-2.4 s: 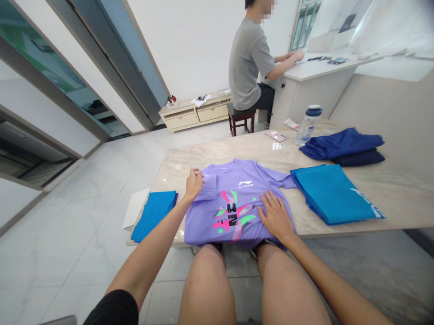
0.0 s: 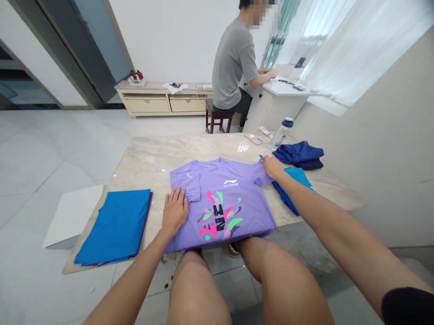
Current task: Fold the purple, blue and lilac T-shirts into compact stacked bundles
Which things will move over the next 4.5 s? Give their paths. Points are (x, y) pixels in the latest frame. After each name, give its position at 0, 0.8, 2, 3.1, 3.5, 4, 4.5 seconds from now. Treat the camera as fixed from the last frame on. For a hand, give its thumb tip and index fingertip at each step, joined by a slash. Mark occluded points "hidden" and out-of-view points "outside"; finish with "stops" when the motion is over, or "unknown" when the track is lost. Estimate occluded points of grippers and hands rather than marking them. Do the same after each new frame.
lilac printed T-shirt: (220, 202) (216, 204) (218, 209) (218, 197) (218, 192) (220, 214) (219, 214)
left hand: (185, 199)/(184, 189) (186, 199)/(184, 189) (186, 180)/(180, 173) (183, 158)/(182, 158) (181, 162)/(181, 159) (169, 243)/(181, 243) (179, 200)/(170, 198)
right hand: (261, 160)/(263, 161) (239, 182)/(236, 175) (245, 181)/(245, 173) (236, 146)/(236, 146) (249, 152)/(244, 153) (273, 224)/(268, 229) (254, 188)/(259, 192)

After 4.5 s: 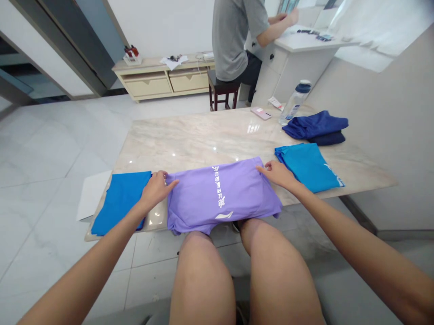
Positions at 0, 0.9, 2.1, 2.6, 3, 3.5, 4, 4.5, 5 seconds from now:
lilac printed T-shirt: (219, 194) (215, 178) (218, 181) (217, 181) (216, 181) (213, 182) (211, 184) (197, 188) (198, 191)
left hand: (178, 181)/(170, 180) (182, 173)/(178, 174) (181, 200)/(183, 195) (203, 192)/(204, 178) (211, 202)/(213, 197) (270, 186)/(257, 188) (252, 182)/(248, 185) (196, 193)/(192, 194) (188, 208)/(181, 201)
right hand: (257, 168)/(263, 172) (250, 172)/(252, 170) (259, 193)/(253, 186) (242, 184)/(245, 170) (270, 185)/(275, 173) (263, 184)/(262, 187) (243, 157)/(248, 159) (200, 156)/(204, 153) (188, 160)/(184, 158)

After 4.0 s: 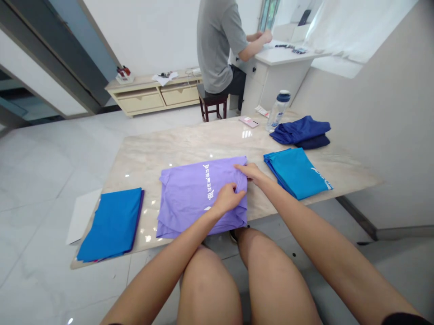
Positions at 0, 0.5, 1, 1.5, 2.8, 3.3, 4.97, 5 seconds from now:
lilac printed T-shirt: (202, 197) (187, 202) (189, 205) (182, 206) (186, 204) (191, 220) (200, 230) (202, 227)
left hand: (242, 192)/(239, 195) (185, 208)/(183, 209) (179, 224)/(173, 216) (148, 220)/(150, 214) (163, 192)/(168, 192) (128, 215)/(142, 199) (103, 218)/(114, 211) (113, 210)/(122, 209)
right hand: (233, 167)/(237, 168) (190, 169)/(193, 166) (178, 174)/(174, 172) (197, 173)/(195, 171) (202, 188)/(203, 188) (224, 182)/(229, 177) (289, 163)/(275, 169) (282, 164)/(271, 170)

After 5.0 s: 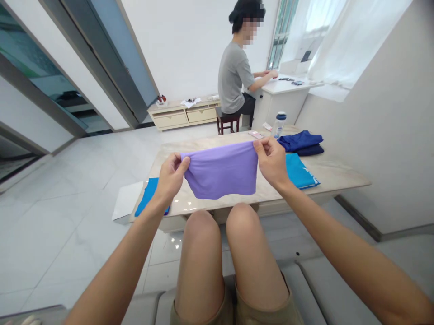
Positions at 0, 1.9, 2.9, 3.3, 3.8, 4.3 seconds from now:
lilac printed T-shirt: (222, 170) (222, 186) (146, 211) (142, 175) (153, 194) (153, 193)
left hand: (190, 156)/(188, 162) (210, 184)/(204, 187) (145, 198)/(141, 199) (133, 174)/(131, 175) (149, 202)/(144, 204) (140, 190)/(144, 188)
right hand: (253, 140)/(255, 149) (253, 182)/(252, 180) (253, 184)/(253, 183) (254, 185)/(252, 185) (256, 185)/(257, 186) (255, 182)/(260, 186)

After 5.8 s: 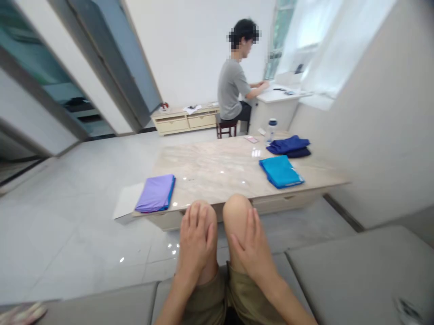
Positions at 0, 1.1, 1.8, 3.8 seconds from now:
left hand: (208, 225)/(207, 206) (198, 225)/(195, 204) (201, 246)/(199, 227) (171, 274)/(170, 279)
right hand: (232, 235)/(248, 211) (233, 233)/(246, 208) (234, 236)/(244, 212) (249, 238)/(259, 216)

